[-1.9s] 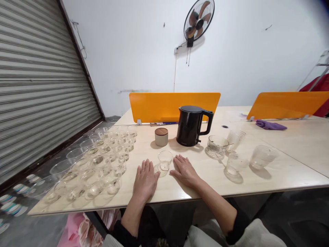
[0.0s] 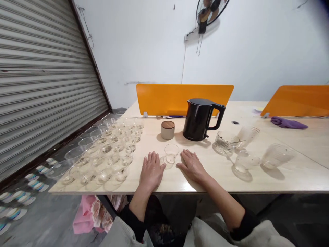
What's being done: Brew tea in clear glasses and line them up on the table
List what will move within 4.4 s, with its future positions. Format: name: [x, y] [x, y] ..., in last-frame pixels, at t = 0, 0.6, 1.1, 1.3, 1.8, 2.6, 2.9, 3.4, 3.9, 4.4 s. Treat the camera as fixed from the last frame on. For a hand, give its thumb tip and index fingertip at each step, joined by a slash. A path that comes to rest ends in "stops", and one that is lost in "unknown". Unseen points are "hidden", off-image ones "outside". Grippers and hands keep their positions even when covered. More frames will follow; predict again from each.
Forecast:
small long-handled metal spoon: [234, 142] [234, 142] [234, 142] [234, 142] [234, 142] [234, 142] [234, 142] [234, 142] [232, 139] [240, 138]
right hand: [178, 164]/[180, 154] [178, 163]/[180, 153] [176, 163]/[179, 152] [176, 164]/[179, 152] [179, 166]/[182, 153] [184, 163]/[185, 151] [228, 140]/[240, 132] [236, 138]/[235, 143] [237, 140]/[233, 140] [254, 137]/[252, 138]

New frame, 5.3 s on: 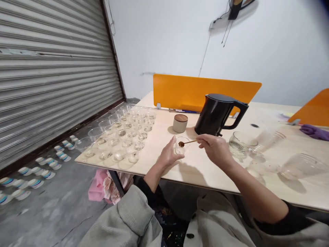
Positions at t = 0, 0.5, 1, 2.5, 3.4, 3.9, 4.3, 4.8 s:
small long-handled metal spoon: [190, 142] [184, 147] [186, 146] [196, 142] [247, 143] stops
left hand: [184, 157]/[175, 136] [185, 154]/[180, 140] [184, 155]/[180, 140] [184, 155]/[178, 141] [170, 150]/[168, 140] [176, 155]/[174, 142] [178, 156]/[176, 144] [168, 154]/[166, 145]
right hand: [200, 140]/[196, 140] [196, 145]/[188, 145] [198, 144]/[190, 144] [214, 144]/[207, 142] [253, 139]/[251, 140] [186, 158]/[188, 151] [183, 153]/[184, 151] [195, 157]/[197, 148]

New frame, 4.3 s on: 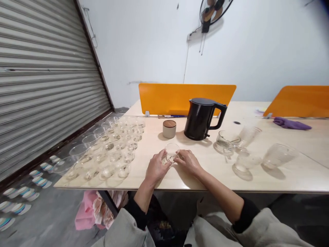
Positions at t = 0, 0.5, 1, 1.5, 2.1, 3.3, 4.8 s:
left hand: [169, 162]/[166, 149] [159, 162]/[157, 152] [162, 162]/[158, 153] stops
right hand: [175, 158]/[175, 156] [187, 160]/[188, 151] [188, 162]/[190, 152] unknown

